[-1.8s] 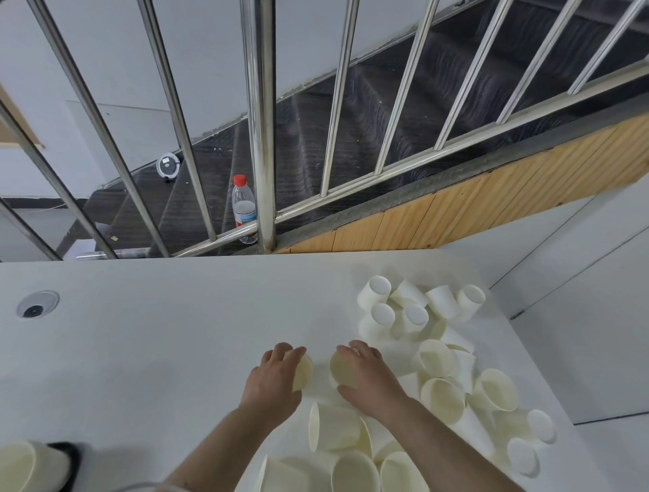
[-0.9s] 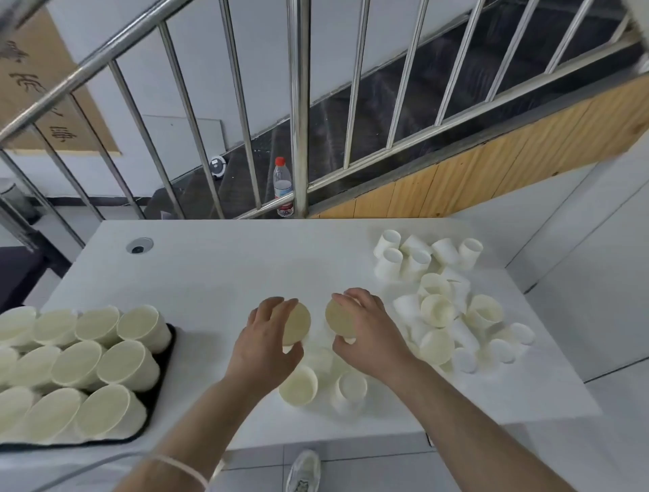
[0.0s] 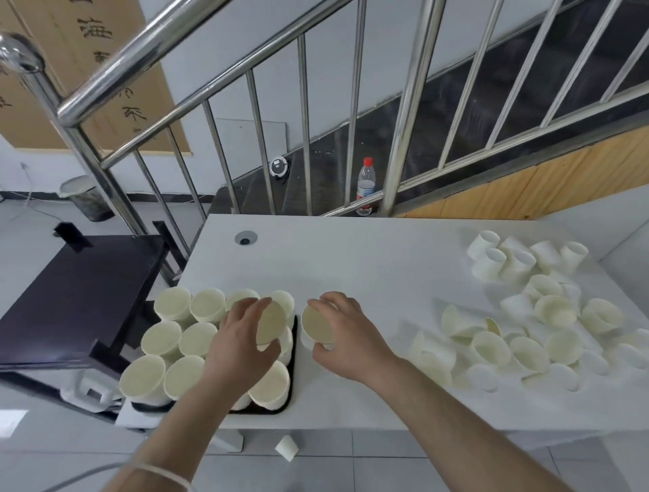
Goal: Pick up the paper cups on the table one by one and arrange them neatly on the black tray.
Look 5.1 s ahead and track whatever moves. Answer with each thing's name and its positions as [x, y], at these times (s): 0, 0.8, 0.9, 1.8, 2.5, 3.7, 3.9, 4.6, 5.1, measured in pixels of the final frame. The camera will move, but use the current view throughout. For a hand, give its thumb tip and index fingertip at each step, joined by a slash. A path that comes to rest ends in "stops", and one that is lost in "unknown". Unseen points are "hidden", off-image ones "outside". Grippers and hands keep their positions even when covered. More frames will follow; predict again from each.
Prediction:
white paper cup: [269, 323] [242, 332] [242, 335] [237, 336] stops
white paper cup: [316, 325] [270, 333] [270, 335] [276, 339] stops
white paper cup: [433, 350] [433, 350] [433, 350] [433, 350] [433, 350] [411, 300] [407, 302] [416, 305] [418, 299]
white paper cup: [462, 323] [462, 323] [462, 323] [462, 323] [459, 325] [441, 330] [433, 311] [433, 319] [440, 316]
left hand: [274, 342]/[268, 300] [244, 342]/[240, 301] [247, 341]/[242, 302] [288, 326]/[288, 295] [445, 343]/[437, 312] [418, 304]/[419, 306] [411, 304]/[414, 304] [425, 310]/[423, 276] [425, 303]/[426, 275]
right hand: [318, 338]/[310, 295] [265, 343]/[264, 306] [266, 344]/[267, 307] [315, 329]/[316, 300] [485, 335]/[476, 306] [460, 314]/[452, 312] [449, 303]/[454, 300] [444, 308]/[437, 280] [451, 305]/[445, 278]

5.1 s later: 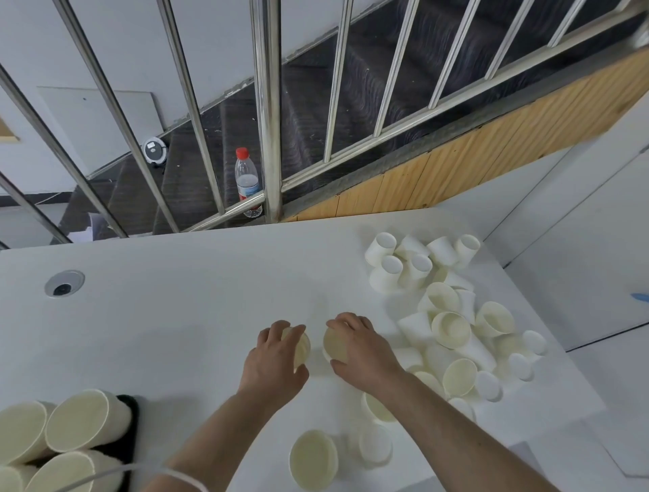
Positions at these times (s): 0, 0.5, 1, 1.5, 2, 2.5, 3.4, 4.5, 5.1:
white paper cup: [298, 348] [296, 402] outside outside outside outside outside outside hidden
white paper cup: [336, 345] [350, 399] outside outside outside outside outside outside hidden
left hand: [302, 361]/[303, 319] [304, 412]/[296, 362] outside/[234, 439] outside outside outside outside [355, 444]/[353, 395] [364, 310]/[360, 282]
right hand: [335, 355]/[328, 317] [344, 406]/[334, 357] [309, 486]/[293, 419] outside outside outside outside [397, 446]/[381, 389] [403, 321]/[399, 289]

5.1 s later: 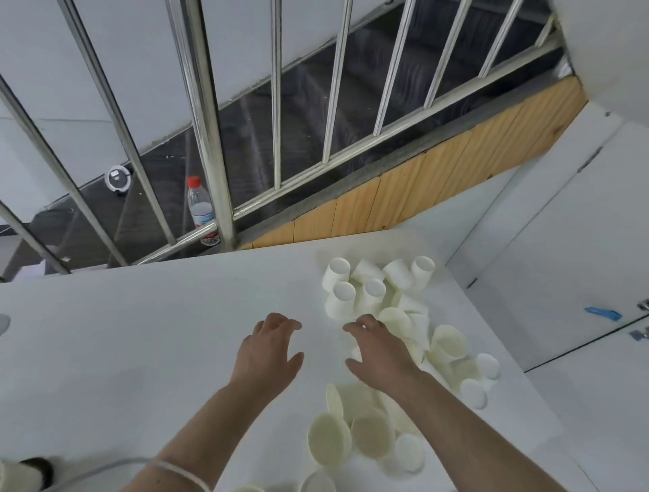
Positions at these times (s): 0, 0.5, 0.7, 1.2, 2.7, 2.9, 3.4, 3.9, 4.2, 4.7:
white paper cup: [341, 300] [336, 301] [334, 305] [323, 319] [287, 329] [287, 329] [287, 329] [287, 329] [286, 334] [283, 335]
white paper cup: [370, 296] [370, 296] [370, 296] [370, 296] [341, 299] [317, 305] [310, 318] [326, 331] stops
left hand: [303, 346]/[300, 315] [291, 318]/[287, 292] [291, 321]/[287, 295] [308, 331]/[289, 294] [307, 335]/[284, 293] [317, 322]/[287, 280] [316, 330]/[304, 287] [303, 348]/[289, 303] [287, 348]/[286, 312] [288, 346]/[285, 306]
right hand: [347, 354]/[344, 320] [344, 307]/[337, 285] [343, 306]/[331, 281] [326, 310]/[320, 293] [342, 286]/[340, 275] [330, 285]/[321, 280] [317, 290]/[319, 286] [344, 322]/[331, 318] [336, 321]/[333, 306] [328, 347]/[316, 308]

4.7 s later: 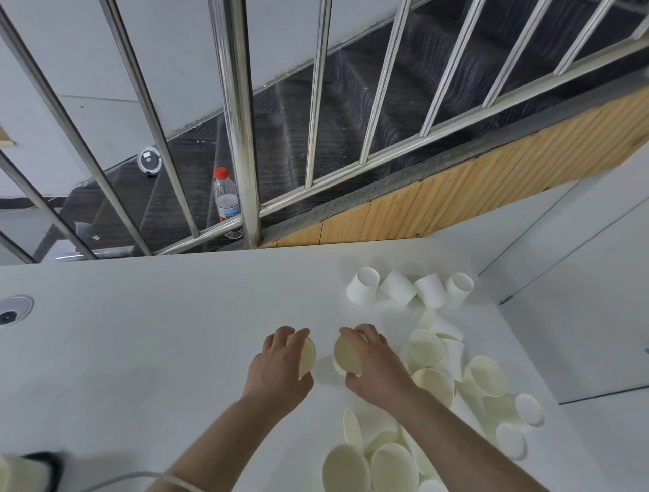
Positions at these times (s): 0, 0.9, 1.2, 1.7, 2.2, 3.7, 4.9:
white paper cup: [304, 356] outside outside outside outside outside outside
white paper cup: [348, 355] outside outside outside outside outside outside
left hand: [308, 366]/[307, 321] outside outside outside outside outside outside
right hand: [350, 370]/[341, 325] outside/[276, 490] outside outside outside outside outside

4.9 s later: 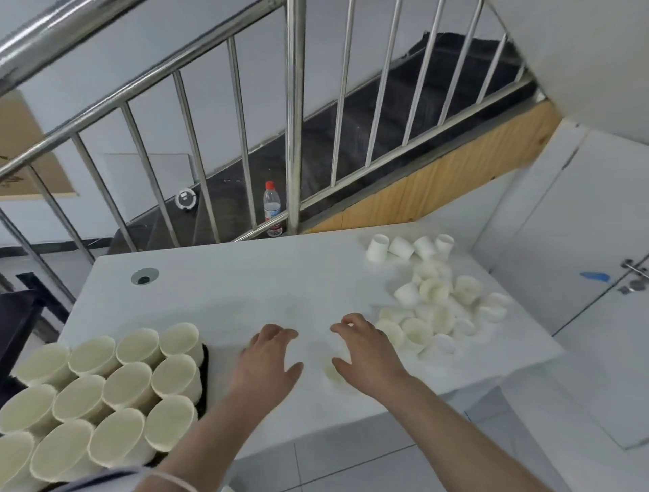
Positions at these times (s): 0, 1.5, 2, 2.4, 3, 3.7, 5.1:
white paper cup: [377, 249] [374, 250] [376, 256] [362, 256] [352, 268] [341, 283] [342, 281]
white paper cup: [402, 248] [402, 248] [402, 248] [402, 248] [402, 248] [397, 249] [361, 275]
left hand: [302, 354]/[298, 323] [354, 260]/[349, 243] [350, 257]/[345, 240] [368, 254]/[350, 230] [359, 263]/[354, 238] [344, 277]/[343, 255] [345, 278]/[344, 256]
right hand: [331, 355]/[329, 322] [378, 247]/[373, 231] [382, 245]/[373, 238] [372, 239]/[366, 230] [383, 248]/[381, 245] [403, 252]/[395, 235] [366, 280]/[355, 257]

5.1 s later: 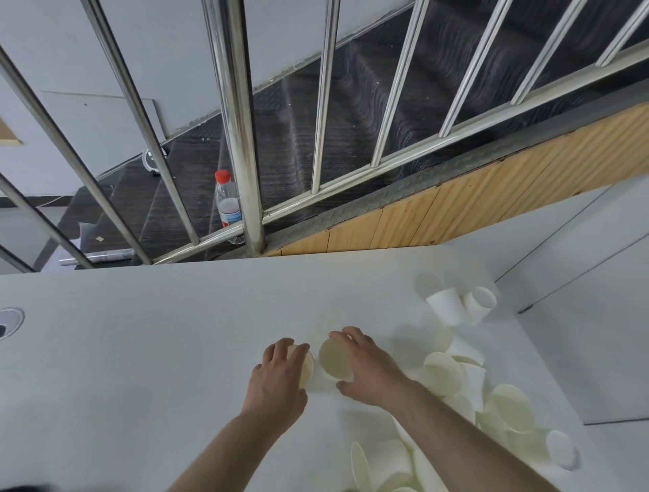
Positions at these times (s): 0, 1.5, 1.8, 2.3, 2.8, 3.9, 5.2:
white paper cup: [303, 367] outside outside outside outside outside outside
white paper cup: [336, 358] outside outside outside outside outside outside
left hand: [302, 381]/[308, 336] outside outside outside outside outside outside
right hand: [339, 379]/[330, 329] outside outside outside outside outside outside

